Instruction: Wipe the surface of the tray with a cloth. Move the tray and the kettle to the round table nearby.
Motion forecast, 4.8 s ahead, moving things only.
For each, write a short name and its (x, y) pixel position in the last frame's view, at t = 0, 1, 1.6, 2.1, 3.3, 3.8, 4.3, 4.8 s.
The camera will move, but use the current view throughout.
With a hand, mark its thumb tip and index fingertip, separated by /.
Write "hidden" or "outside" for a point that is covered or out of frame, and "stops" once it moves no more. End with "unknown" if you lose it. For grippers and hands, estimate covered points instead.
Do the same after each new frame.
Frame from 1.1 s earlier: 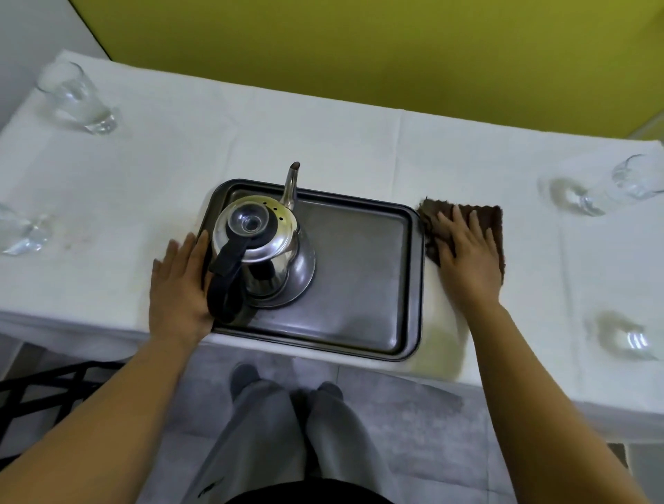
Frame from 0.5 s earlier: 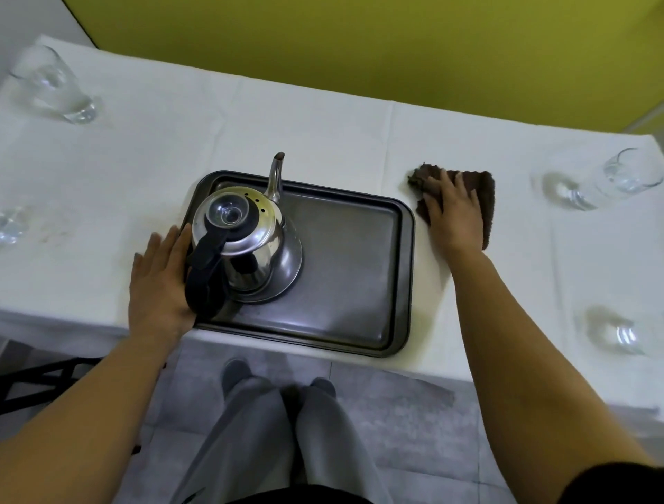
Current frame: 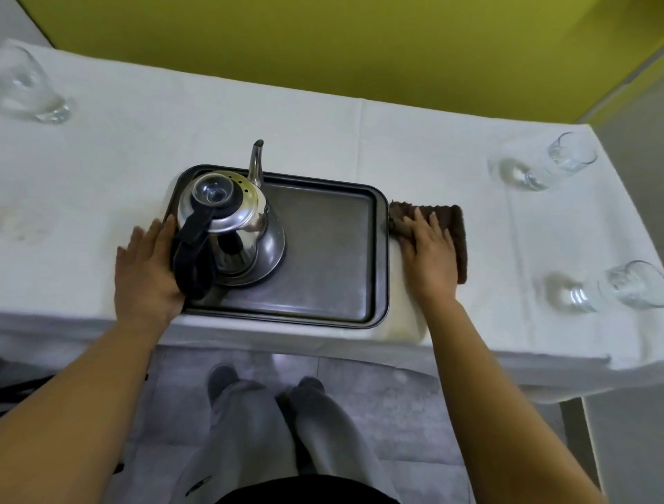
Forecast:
brown cloth: (434, 233) (457, 277) (459, 311) (336, 236) (331, 248) (285, 244) (137, 333) outside
dark metal tray: (278, 247) (278, 247) (278, 247) (278, 247) (276, 249) (227, 262) (74, 378) outside
steel kettle with black handle: (227, 220) (227, 220) (227, 220) (227, 220) (234, 227) (165, 255) outside outside
left hand: (180, 276)/(172, 236) (185, 274)/(169, 228) (183, 268)/(169, 231) (187, 264)/(170, 224) (169, 216)/(156, 234) (88, 263)/(83, 289) outside outside
right hand: (404, 235)/(405, 219) (431, 271)/(430, 254) (439, 310)/(440, 293) (334, 240)/(337, 220) (388, 236)/(391, 254) (341, 215)/(349, 232) (194, 277)/(212, 289) outside

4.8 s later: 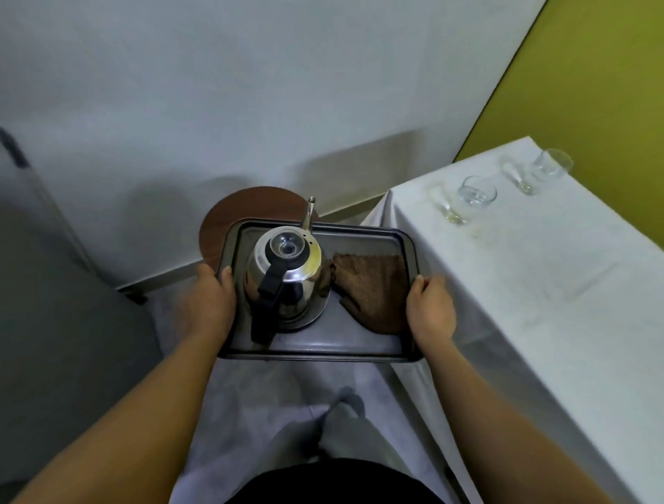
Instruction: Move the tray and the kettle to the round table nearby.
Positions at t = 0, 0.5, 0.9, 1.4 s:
brown cloth: (372, 289) (311, 227) (295, 214) (291, 216)
dark metal tray: (320, 291) (269, 242) (261, 230) (259, 233)
steel kettle with black handle: (287, 272) (239, 232) (233, 226) (232, 228)
left hand: (223, 265)/(210, 279) (186, 244)/(177, 259) (192, 244)/(183, 255) (194, 247)/(185, 256)
right hand: (424, 276)/(425, 287) (350, 206)/(353, 218) (327, 194)/(331, 205) (322, 198)/(326, 209)

